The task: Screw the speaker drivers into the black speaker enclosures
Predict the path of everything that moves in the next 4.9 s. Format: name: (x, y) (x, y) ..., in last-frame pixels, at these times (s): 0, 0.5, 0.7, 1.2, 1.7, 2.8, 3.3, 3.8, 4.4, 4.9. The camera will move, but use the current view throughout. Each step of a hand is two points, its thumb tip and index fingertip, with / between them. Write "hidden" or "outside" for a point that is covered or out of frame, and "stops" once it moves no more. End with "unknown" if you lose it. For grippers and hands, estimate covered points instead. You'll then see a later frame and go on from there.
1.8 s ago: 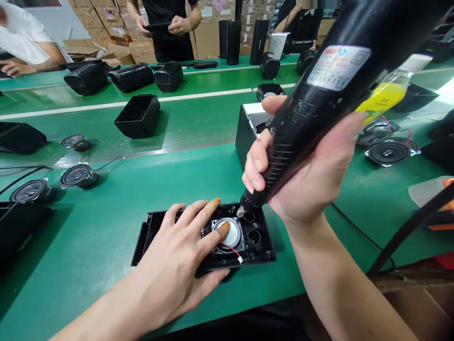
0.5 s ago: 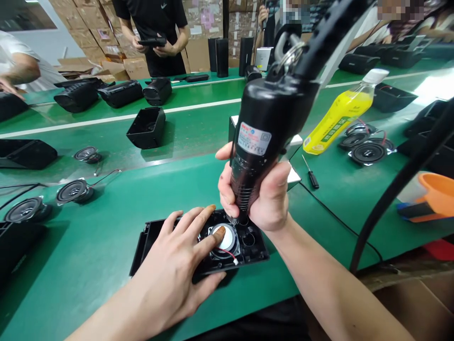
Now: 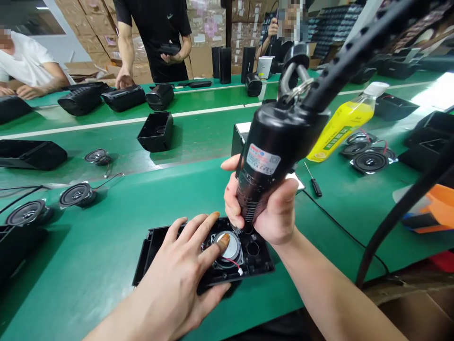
black electric screwdriver: (264, 163) outside (422, 63) hidden hidden (178, 183) (175, 180) (261, 162) (370, 138) hidden
left hand: (226, 273)/(231, 238) (186, 275)/(217, 249) (194, 276)/(222, 252) (209, 294)/(225, 254) (206, 295)/(224, 252) (206, 295)/(225, 250) (205, 300)/(225, 253) (173, 290)/(182, 249) (172, 287)/(190, 256) (175, 287)/(192, 257)

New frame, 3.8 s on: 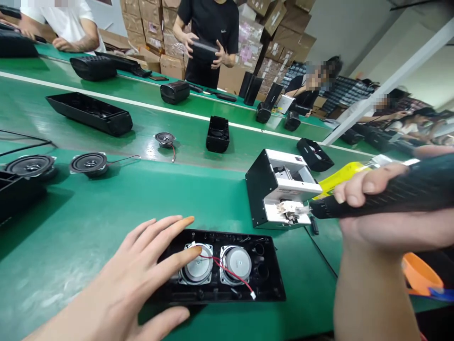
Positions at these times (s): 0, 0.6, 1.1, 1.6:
black electric screwdriver: (339, 200) (416, 208) hidden hidden
left hand: (179, 290)/(201, 250) (175, 286)/(203, 259) stops

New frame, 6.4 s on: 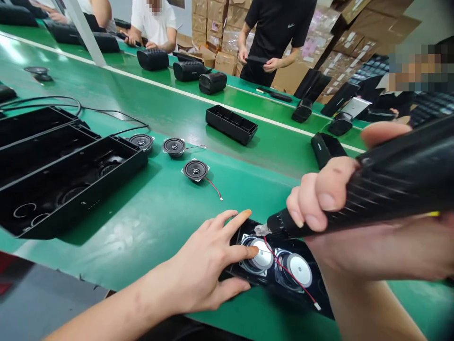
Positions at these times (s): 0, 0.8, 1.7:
black electric screwdriver: (394, 180) (328, 175) (331, 178)
left hand: (239, 282)/(258, 255) (256, 293)/(267, 257) (254, 288)/(265, 254)

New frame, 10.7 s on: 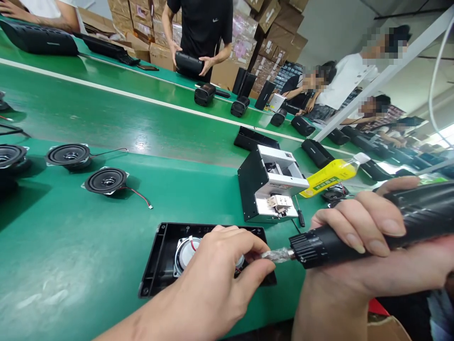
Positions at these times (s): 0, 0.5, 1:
black electric screwdriver: (397, 220) (390, 217) (418, 193)
left hand: (270, 261)/(273, 270) (266, 264)/(273, 271) (203, 278)/(214, 233)
right hand: outside/(409, 185) (443, 199)/(398, 185) outside/(444, 153)

